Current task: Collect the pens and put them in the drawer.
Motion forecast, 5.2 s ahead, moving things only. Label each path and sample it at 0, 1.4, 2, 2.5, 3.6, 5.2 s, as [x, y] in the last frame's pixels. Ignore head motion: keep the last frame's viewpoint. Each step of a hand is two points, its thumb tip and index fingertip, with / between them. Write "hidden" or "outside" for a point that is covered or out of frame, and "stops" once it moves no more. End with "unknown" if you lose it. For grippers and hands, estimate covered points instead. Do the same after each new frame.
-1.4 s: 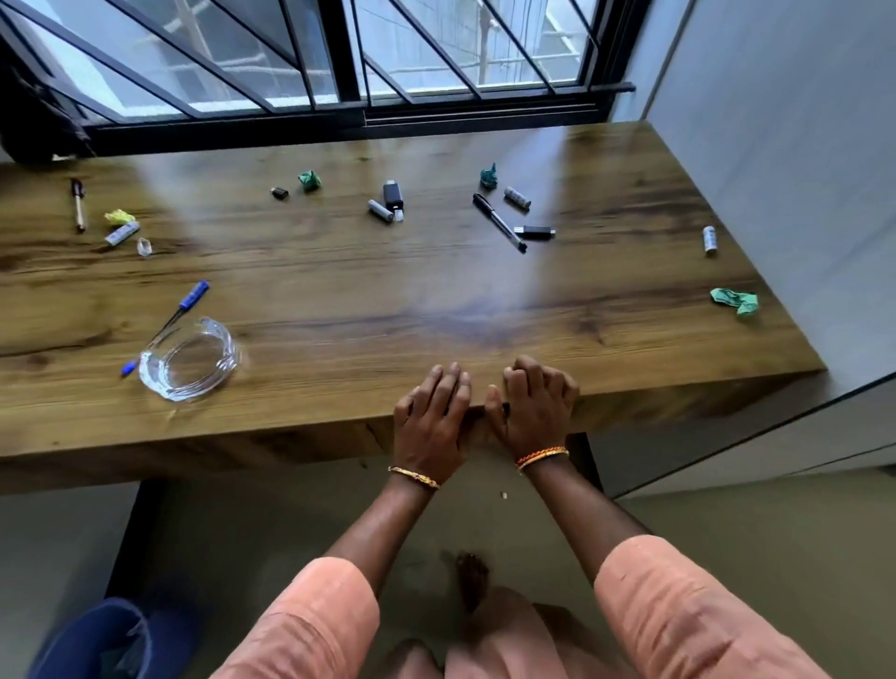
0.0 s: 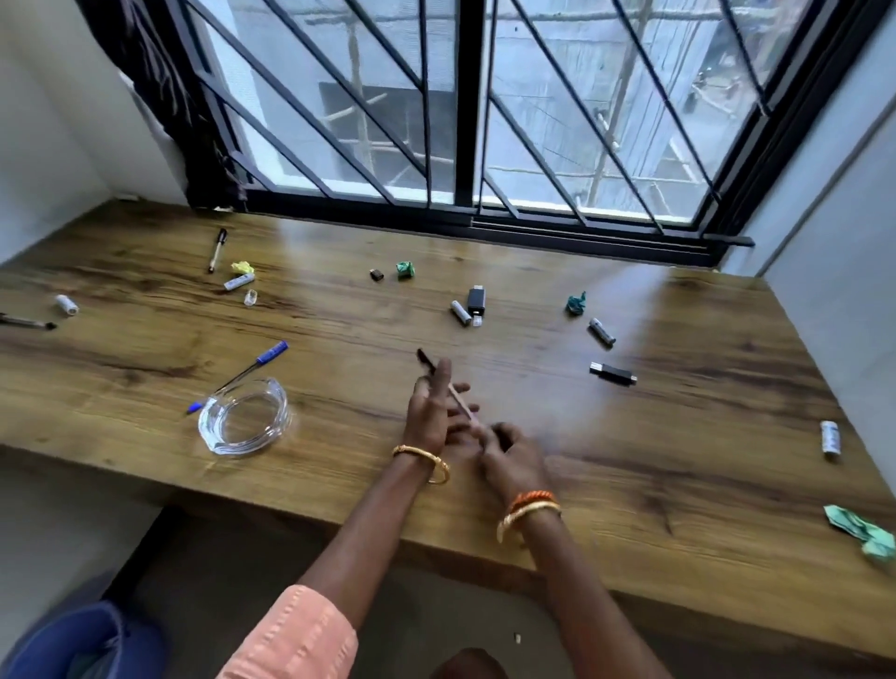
black-capped ballpoint pen: [449, 389] [110, 367] [59, 350] [52, 335] outside hidden
blue-capped ballpoint pen: [238, 377] [222, 372] [83, 365] [83, 346] outside [16, 427]
black-capped ballpoint pen: [217, 249] [217, 249] [217, 249] [214, 245] [9, 375] hidden
left hand: [446, 357]/[457, 376] [167, 342]/[181, 345] [143, 334]/[117, 344] [129, 324]/[97, 331] outside [91, 374]/[67, 400]
right hand: [479, 427]/[470, 433] [266, 340]/[273, 340] [151, 316]/[160, 316] [195, 261]/[216, 259] [43, 375]/[38, 372] [121, 423]/[102, 434]

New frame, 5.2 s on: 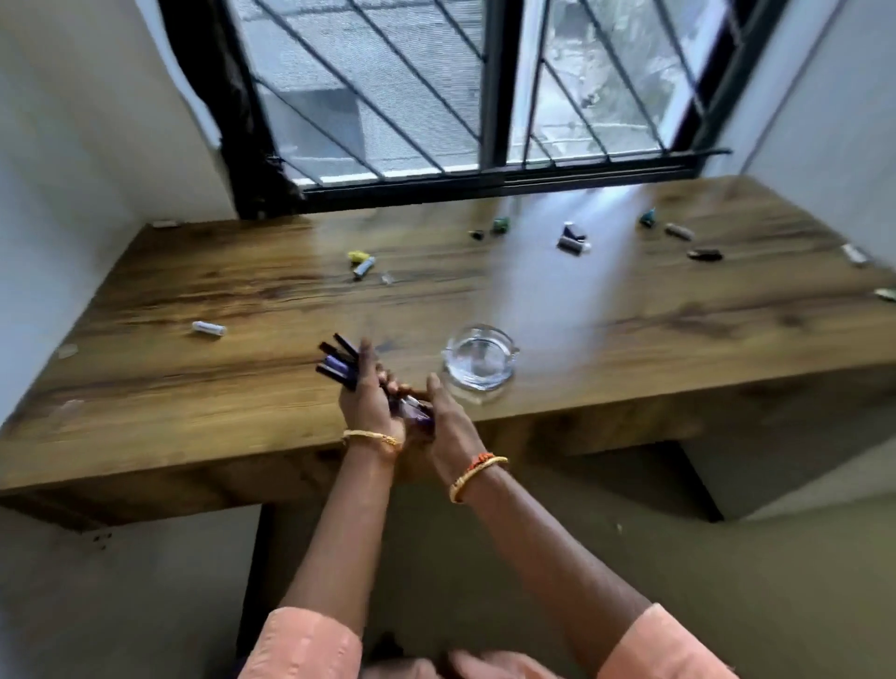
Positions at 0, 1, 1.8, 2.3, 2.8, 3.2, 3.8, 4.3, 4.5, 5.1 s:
black-capped ballpoint pen: hidden hidden hidden hidden hidden hidden hidden hidden [636, 569] [661, 566]
blue-capped ballpoint pen: [375, 391] [637, 347] [679, 470] [704, 566] [757, 669] [828, 630] [705, 576] [659, 569] [642, 572] [671, 571]
black-capped grey pen: hidden hidden hidden hidden hidden hidden [752, 581] [727, 590] [721, 590] [774, 617]
wooden desk drawer: [686, 413] [769, 407] [821, 461] [863, 527] outside [887, 619] stops
left hand: [377, 344]/[378, 368] [670, 361]/[637, 349] [710, 464]/[670, 470] [745, 556]/[713, 562] outside [857, 600]/[855, 606] [730, 557]/[742, 559] [676, 568]/[689, 561] [656, 560]/[664, 564] [694, 558]/[685, 548]
right hand: [422, 377]/[401, 395] [700, 416]/[681, 420] [800, 443]/[782, 436] [838, 505]/[826, 520] [888, 606]/outside [866, 580]/[848, 581] [726, 534]/[716, 523] [695, 542]/[702, 534] [694, 537]/[697, 528] [682, 505]/[673, 496]

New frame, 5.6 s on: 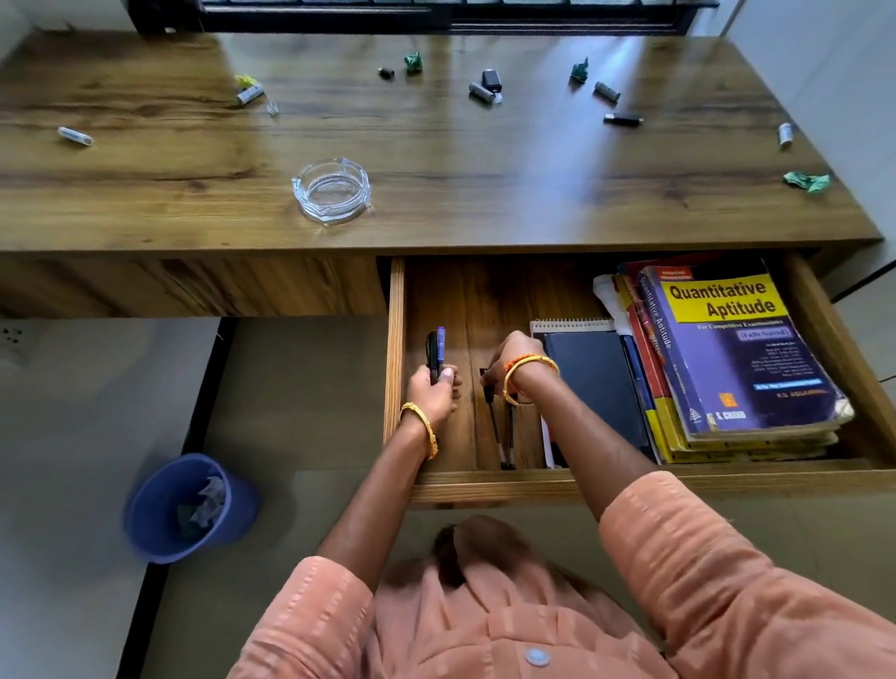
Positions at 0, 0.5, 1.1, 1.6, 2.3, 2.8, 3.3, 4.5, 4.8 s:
black-capped ballpoint pen: [434, 378] [436, 392] [450, 388] [455, 383] [461, 421] [467, 421] [477, 423] stops
blue-capped ballpoint pen: [441, 378] [441, 388] [455, 387] [456, 387] [428, 377] [440, 399] [447, 390] [448, 419] [469, 401]
left hand: [448, 369]/[454, 366] [446, 373]/[456, 371] [460, 370]/[474, 371] [473, 389]/[463, 374] [439, 362]/[443, 365] [454, 377]/[449, 399] [457, 380]/[453, 398] [404, 378]/[383, 359] [434, 389]/[409, 363]
right hand: [488, 374]/[497, 368] [485, 377]/[495, 370] [486, 328]/[489, 327] [450, 356]/[461, 347] [463, 372]/[465, 369] [467, 372]/[471, 366] [443, 353]/[450, 348] [435, 384]/[452, 360] [477, 372]/[484, 376]

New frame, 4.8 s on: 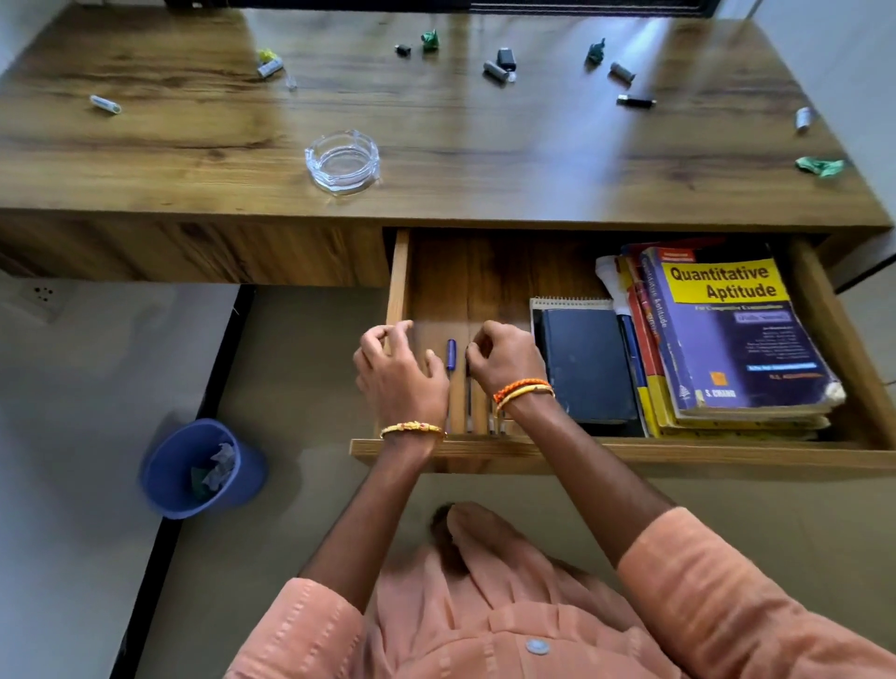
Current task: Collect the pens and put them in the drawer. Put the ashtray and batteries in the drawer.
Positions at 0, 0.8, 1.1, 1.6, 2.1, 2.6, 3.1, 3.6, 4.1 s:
wooden desk drawer: [630, 434] [625, 422] [621, 379] [604, 289] [676, 242] [676, 242] [676, 242] [676, 242] hidden
clear glass ashtray: [343, 161] [343, 161] [343, 161] [343, 161] [343, 161] [343, 161] [343, 161] [340, 163] [267, 119]
left hand: [428, 352]/[406, 327] [582, 408]/[564, 389] [591, 368]/[562, 340] [585, 293]/[556, 231] [557, 260]/[559, 208] [556, 261]/[561, 211] [492, 199]/[489, 215] [295, 154]/[286, 159] [263, 116]/[272, 119]
right hand: [471, 339]/[478, 344] [645, 411]/[641, 400] [623, 368]/[632, 347] [589, 290]/[614, 240] [589, 243]/[605, 205] [592, 248]/[606, 210] [564, 197]/[553, 195] [352, 154]/[367, 154] [280, 96]/[284, 100]

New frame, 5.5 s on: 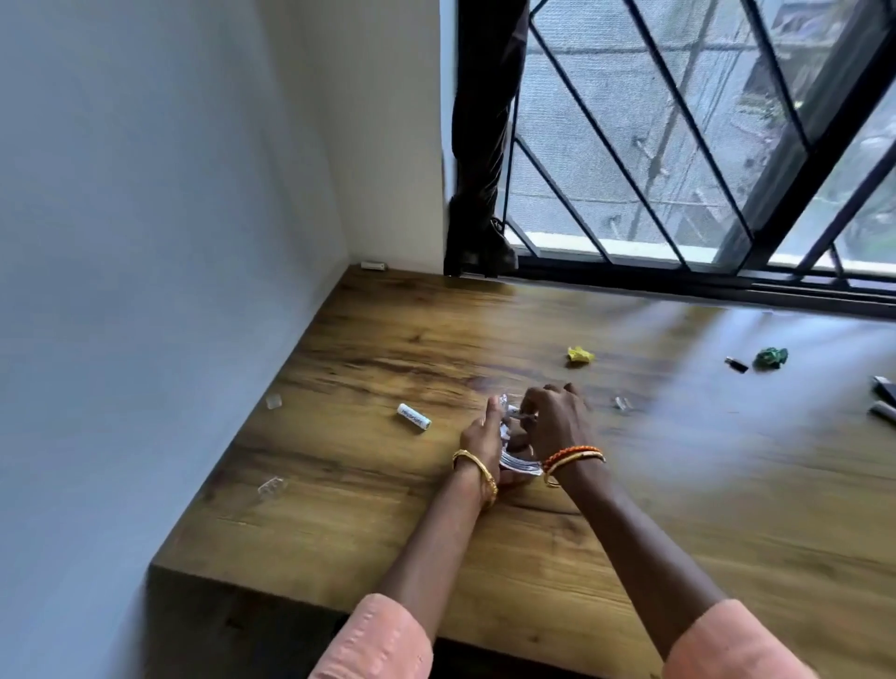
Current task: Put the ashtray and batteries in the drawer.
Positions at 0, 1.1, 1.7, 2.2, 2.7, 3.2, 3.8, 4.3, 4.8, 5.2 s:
clear glass ashtray: [524, 435] [372, 438] [385, 425] [366, 354] [359, 334] [370, 343] [457, 404] [592, 432] [762, 449] [789, 449]
white AA battery: [521, 413] [369, 422] [363, 376] [359, 344] [356, 324] [367, 333] [473, 371] [589, 414] [752, 431] [774, 431]
white AA battery: [413, 416] [403, 389] [384, 408] [359, 350] [355, 332] [366, 341] [470, 381] [585, 424] [749, 439] [771, 439]
white AA battery: [372, 266] [372, 266] [372, 266] [372, 266] [371, 267] [368, 301] [466, 405] [581, 434] [742, 447] [767, 449]
left hand: [495, 393]/[516, 417] [332, 412]/[363, 434] [346, 395]/[381, 423] [323, 330]/[362, 356] [328, 312]/[354, 328] [332, 309]/[364, 343] [433, 376]/[452, 394] [563, 392]/[576, 420] [728, 406]/[742, 432] [748, 405]/[764, 432]
right hand: [519, 417]/[524, 407] [383, 398]/[386, 387] [382, 415]/[374, 410] [387, 290]/[388, 288] [376, 264]/[377, 259] [370, 301]/[367, 298] [467, 415]/[462, 412] [678, 394]/[676, 391] outside [887, 418]/[891, 416]

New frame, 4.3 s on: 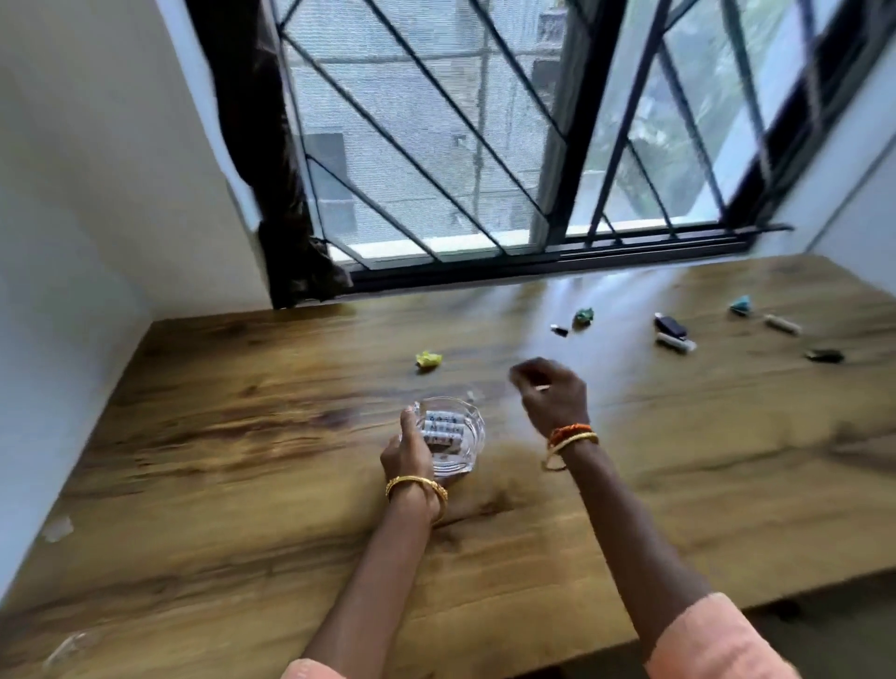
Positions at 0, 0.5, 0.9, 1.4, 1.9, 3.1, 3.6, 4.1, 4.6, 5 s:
clear glass ashtray: [448, 435] [582, 403] [601, 396] [604, 395] [617, 403] [714, 385] [715, 388] [766, 383] [791, 388] [803, 385]
white AA battery: [444, 417] [581, 386] [598, 380] hidden hidden hidden hidden hidden hidden hidden
white AA battery: [442, 428] [579, 395] [596, 389] hidden hidden hidden hidden hidden hidden hidden
white AA battery: [441, 440] [584, 400] [605, 396] hidden hidden hidden hidden hidden hidden hidden
white AA battery: [673, 343] [673, 341] [668, 342] [612, 407] [618, 409] hidden hidden hidden hidden hidden
white AA battery: [783, 325] [783, 325] [783, 325] [783, 325] [783, 325] [749, 393] [750, 397] [762, 396] [781, 400] [795, 396]
white AA battery: hidden hidden hidden hidden outside outside outside outside outside [874, 344]
left hand: [413, 405]/[434, 427] [556, 372]/[571, 391] [571, 366]/[588, 386] [569, 367]/[594, 385] [587, 370]/[607, 396] [690, 357]/[698, 382] [694, 359]/[700, 378] [745, 351]/[754, 373] [772, 351]/[771, 377] [779, 347]/[788, 374]
right hand: [513, 376]/[511, 373] [679, 348]/[678, 341] [664, 346]/[667, 343] [604, 410]/[600, 402] [708, 345]/[703, 342] [738, 395]/[729, 382] [748, 395]/[747, 390] [818, 368]/[808, 363] outside [877, 359]/[877, 351]

